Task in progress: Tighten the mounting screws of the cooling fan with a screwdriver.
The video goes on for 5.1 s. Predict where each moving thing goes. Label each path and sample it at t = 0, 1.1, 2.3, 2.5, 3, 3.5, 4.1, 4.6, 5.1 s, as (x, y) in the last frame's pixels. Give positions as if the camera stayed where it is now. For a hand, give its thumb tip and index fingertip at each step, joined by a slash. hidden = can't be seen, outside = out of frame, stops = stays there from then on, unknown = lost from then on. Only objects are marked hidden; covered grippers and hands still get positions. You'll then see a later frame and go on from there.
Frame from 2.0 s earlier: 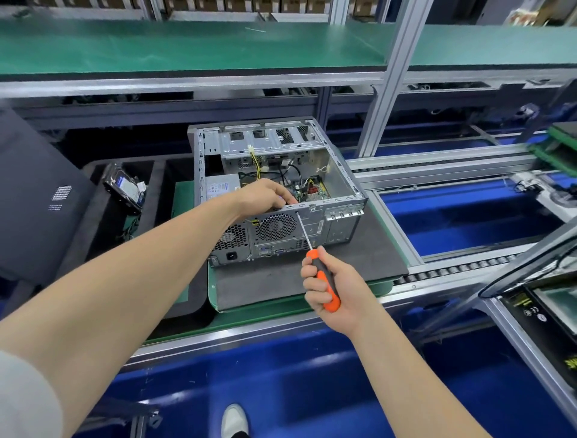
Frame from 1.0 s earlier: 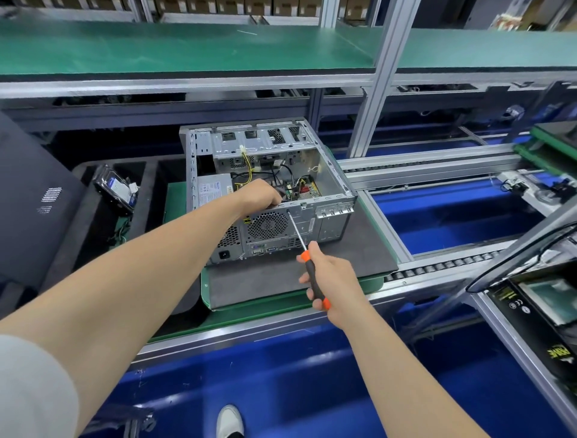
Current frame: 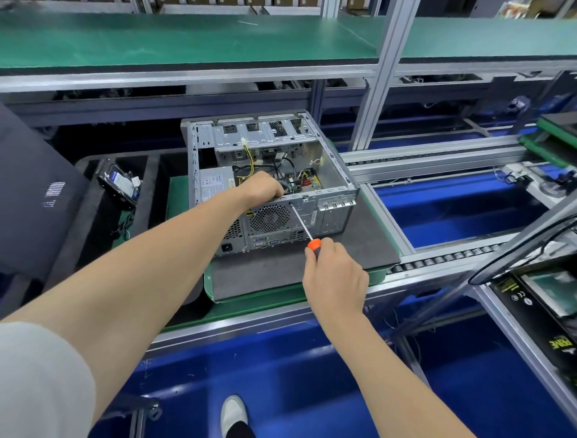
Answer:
orange and black screwdriver: (316, 248) (316, 249) (311, 253) (317, 245) (313, 253) (310, 246) (311, 256) (306, 250) (304, 253)
left hand: (268, 200)/(269, 187) (272, 197)/(264, 198) (270, 199)/(274, 198) (274, 197)/(279, 201) (270, 197)/(280, 201) (273, 195)/(283, 200) (271, 194)/(280, 203) stops
right hand: (311, 247)/(322, 256) (315, 239)/(301, 252) (304, 249)/(309, 267) (317, 239)/(320, 257) (312, 241)/(300, 253) (309, 238)/(315, 251) (308, 243)/(303, 261) (310, 239)/(298, 260) (304, 252)/(305, 266)

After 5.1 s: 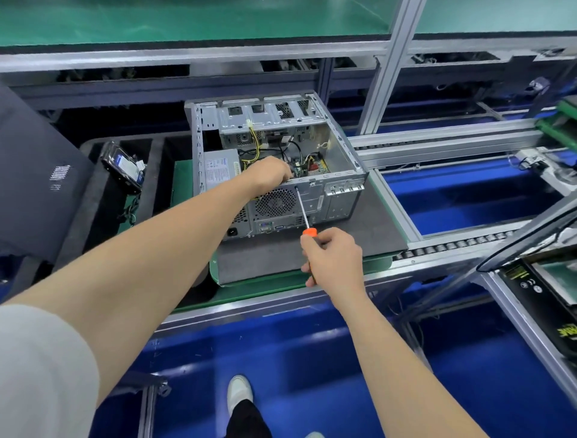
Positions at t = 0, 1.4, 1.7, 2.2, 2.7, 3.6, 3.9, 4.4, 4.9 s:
orange and black screwdriver: (311, 237) (320, 236) (317, 230) (319, 229) (314, 231) (317, 233) (329, 230) (370, 215) (362, 229)
left hand: (283, 179)/(285, 184) (294, 188)/(286, 184) (294, 187)/(285, 185) (294, 186)/(285, 184) (294, 185)/(284, 186) (294, 184)/(286, 183) (297, 183)/(288, 177) (315, 170)/(310, 166) (338, 233)/(345, 228)
right hand: (311, 236)/(312, 250) (315, 225)/(309, 241) (318, 227)/(318, 248) (321, 226)/(321, 248) (315, 219)/(315, 237) (316, 213)/(293, 232) (328, 211)/(306, 227) (370, 210)/(362, 210) (362, 218)/(367, 223)

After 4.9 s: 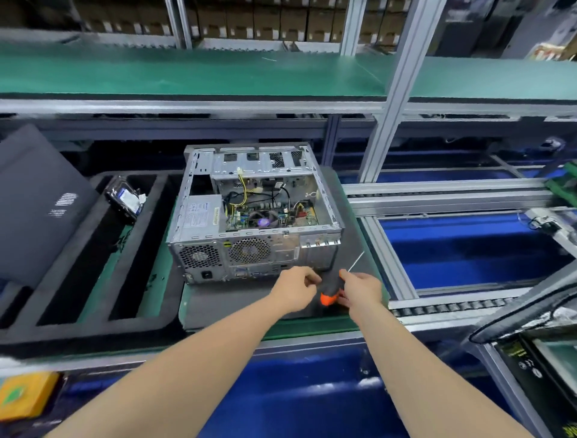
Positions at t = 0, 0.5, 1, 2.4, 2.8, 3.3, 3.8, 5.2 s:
orange and black screwdriver: (340, 283) (333, 274) (331, 274) (331, 274) (331, 274) (331, 274) (331, 274) (291, 248)
left hand: (311, 287)/(320, 282) (331, 281)/(323, 273) (286, 217)/(292, 217) (116, 255)/(125, 248) (115, 255)/(124, 248) (108, 220)/(119, 219) (168, 175)/(178, 177) (256, 191)/(271, 196)
right hand: (340, 272)/(345, 278) (339, 268)/(348, 272) (341, 196)/(341, 187) (157, 270)/(156, 271) (152, 252)/(156, 256) (114, 212)/(115, 219) (174, 168)/(177, 180) (289, 258)/(284, 235)

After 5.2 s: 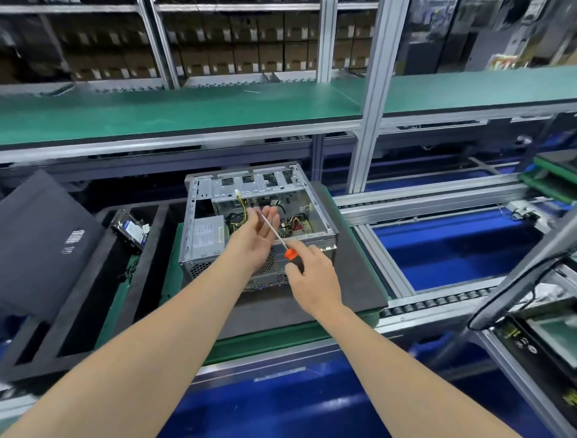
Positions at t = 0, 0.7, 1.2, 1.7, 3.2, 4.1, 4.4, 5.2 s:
orange and black screwdriver: (291, 255) (272, 278) (261, 309) (251, 307) (240, 310) (238, 309) (236, 308) (243, 310)
small black screw: (258, 210) (238, 239) (239, 265) (235, 258) hidden hidden hidden hidden
left hand: (255, 208)/(269, 211) (233, 232)/(244, 237) (241, 266)/(249, 265) (239, 266)/(242, 262) (236, 258)/(239, 267) (223, 244)/(232, 251) (229, 244)/(231, 254) (237, 241)/(238, 250)
right hand: (291, 263)/(284, 244) (270, 283)/(262, 269) (261, 314)/(247, 311) (249, 313)/(240, 312) (235, 298)/(228, 302) (233, 297)/(228, 301) (231, 297)/(224, 299) (234, 293)/(226, 314)

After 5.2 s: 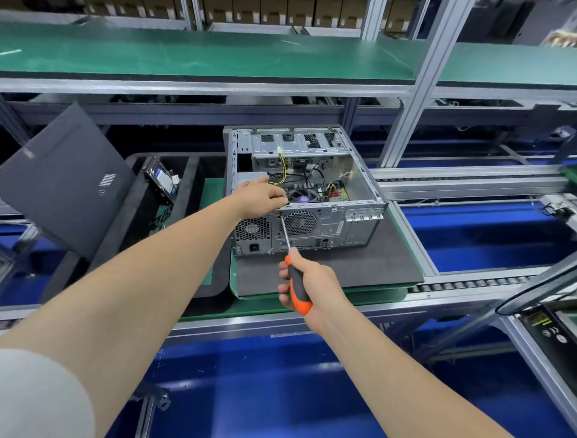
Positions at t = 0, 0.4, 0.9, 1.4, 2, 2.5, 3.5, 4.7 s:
orange and black screwdriver: (293, 268) (289, 269) (299, 259) (296, 264) (303, 261) (296, 263) (292, 263) (296, 259)
left hand: (285, 200)/(283, 209) (284, 199)/(279, 209) (284, 197)/(282, 208) (283, 198)/(277, 211) (278, 218)/(286, 204) stops
right hand: (287, 250)/(278, 270) (288, 253)/(275, 274) (292, 256)/(297, 273) (285, 253)/(290, 269) (301, 255)/(307, 285) (295, 258)/(296, 283) (285, 263)/(296, 264) (296, 258)/(295, 274)

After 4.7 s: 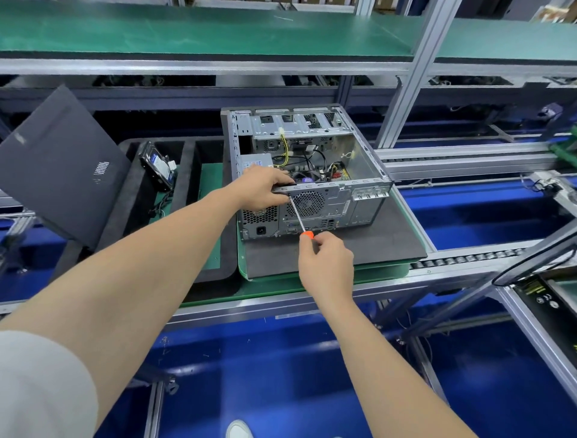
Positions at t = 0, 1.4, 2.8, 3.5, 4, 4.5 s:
right hand: (308, 236)/(307, 252) (310, 236)/(311, 254) (302, 232)/(288, 243) (310, 229)/(296, 248) (297, 235)/(295, 253) (308, 226)/(298, 242)

